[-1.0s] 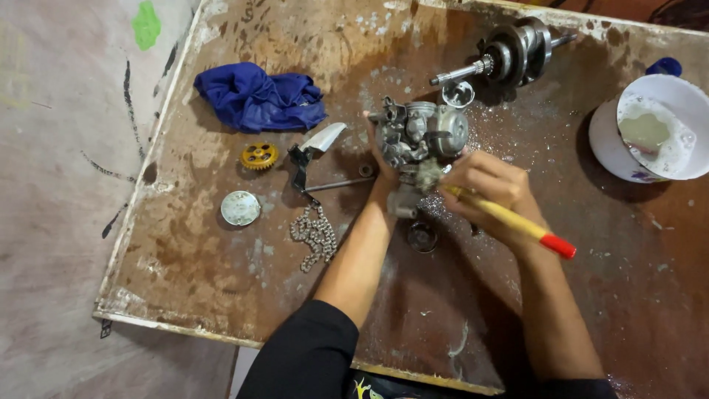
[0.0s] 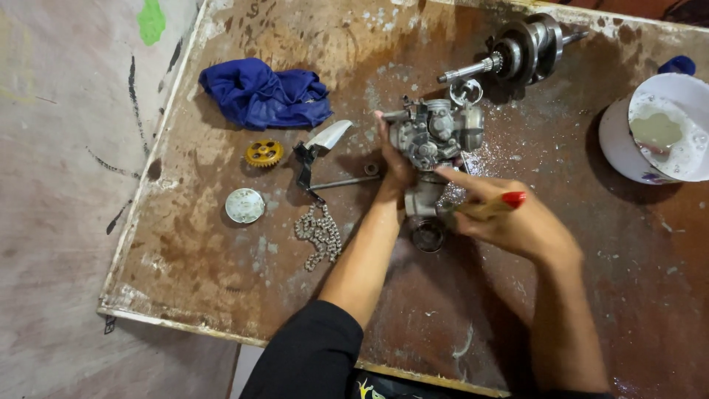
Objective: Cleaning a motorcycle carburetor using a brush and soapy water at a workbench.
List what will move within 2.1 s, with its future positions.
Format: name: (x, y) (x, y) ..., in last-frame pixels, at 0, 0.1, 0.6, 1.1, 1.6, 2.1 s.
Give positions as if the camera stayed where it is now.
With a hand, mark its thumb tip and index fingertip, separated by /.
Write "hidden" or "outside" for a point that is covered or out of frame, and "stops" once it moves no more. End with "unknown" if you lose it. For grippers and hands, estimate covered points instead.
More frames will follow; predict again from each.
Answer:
grey metal carburetor: (432, 146) (429, 142) (442, 133) (430, 126) (437, 127) (435, 124)
yellow brush with red tip: (487, 207) (514, 199) (556, 161) (531, 149) (524, 156) (511, 166)
right hand: (458, 221)/(442, 170) (481, 210)/(475, 173) (499, 155)/(503, 149) (479, 140)/(491, 128) (483, 140)/(504, 127) (467, 152)/(486, 137)

